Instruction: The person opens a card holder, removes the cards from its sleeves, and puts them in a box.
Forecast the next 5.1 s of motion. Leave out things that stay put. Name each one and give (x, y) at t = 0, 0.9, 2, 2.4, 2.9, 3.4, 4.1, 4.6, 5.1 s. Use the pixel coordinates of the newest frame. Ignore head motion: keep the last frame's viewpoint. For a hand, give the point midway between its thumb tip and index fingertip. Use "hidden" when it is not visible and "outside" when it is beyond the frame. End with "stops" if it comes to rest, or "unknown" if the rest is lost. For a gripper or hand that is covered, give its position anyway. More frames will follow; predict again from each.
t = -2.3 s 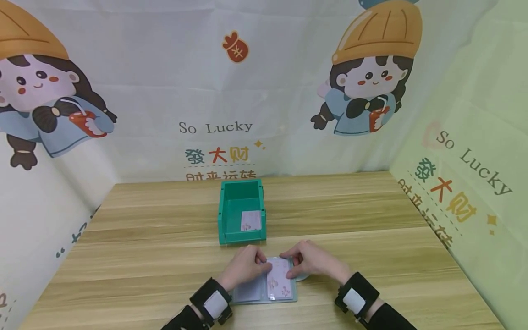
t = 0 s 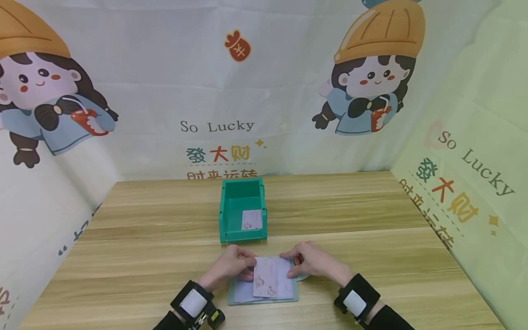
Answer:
pale pink illustrated card: (266, 277) (245, 250) (250, 213) (252, 216) (255, 218) (256, 218) (252, 220) stops
left hand: (251, 255) (235, 233) (240, 206) (244, 209) (247, 219) (246, 222) (262, 248) (265, 263) (264, 264)

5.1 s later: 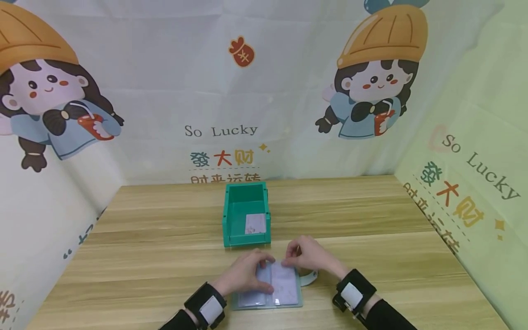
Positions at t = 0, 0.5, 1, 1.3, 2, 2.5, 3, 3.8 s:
left hand: (268, 268) (267, 265) (262, 256) (257, 259) (251, 253) (247, 260) (244, 259) (264, 263)
right hand: (278, 256) (278, 257) (277, 259) (273, 259) (261, 262) (268, 260) (278, 258) (281, 261)

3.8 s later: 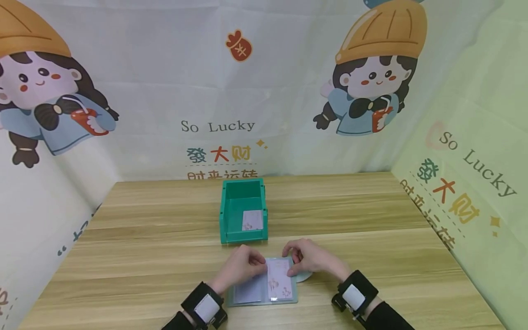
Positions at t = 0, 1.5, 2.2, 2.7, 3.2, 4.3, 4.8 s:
pale pink illustrated card: (280, 279) (279, 279) (276, 279) (274, 279) (269, 278) (248, 241) (248, 213)
left hand: (261, 259) (262, 259) (261, 259) (260, 258) (255, 257) (238, 224) (237, 207)

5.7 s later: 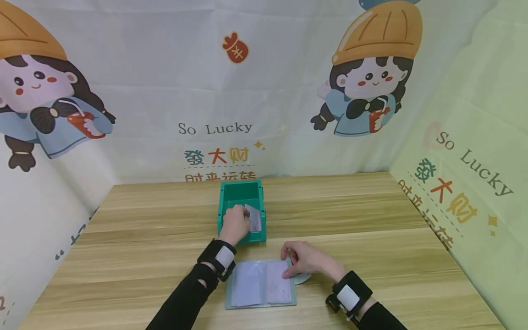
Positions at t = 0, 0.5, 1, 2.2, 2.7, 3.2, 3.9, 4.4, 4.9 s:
left hand: (243, 214) (246, 222) (256, 234) (265, 263) (264, 260) (256, 245) (250, 256) (242, 255) (243, 255)
right hand: (275, 260) (275, 260) (275, 260) (276, 259) (275, 258) (269, 258) (260, 261) (275, 266) (279, 267)

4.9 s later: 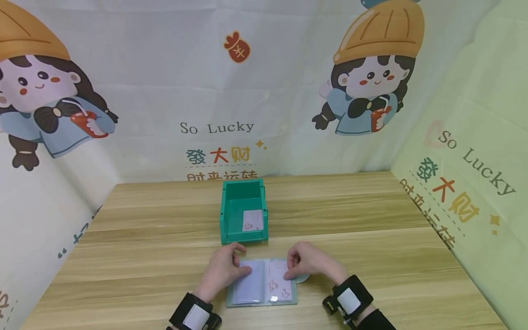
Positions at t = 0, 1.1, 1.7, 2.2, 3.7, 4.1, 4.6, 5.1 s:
pale pink illustrated card: (279, 280) (279, 280) (279, 280) (278, 280) (268, 279) (259, 276) (256, 272) (252, 253)
left hand: (245, 254) (263, 262) (263, 260) (262, 260) (254, 258) (249, 253) (244, 249) (241, 236)

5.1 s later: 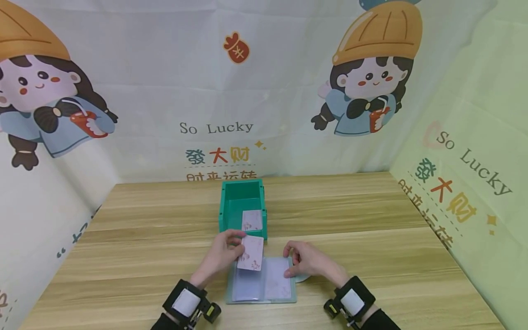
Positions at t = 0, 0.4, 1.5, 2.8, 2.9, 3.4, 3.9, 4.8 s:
pale pink illustrated card: (251, 253) (246, 228) (252, 218) stops
left hand: (240, 236) (237, 221) (245, 217) (244, 266) (244, 266) (240, 259) (243, 259) (252, 259)

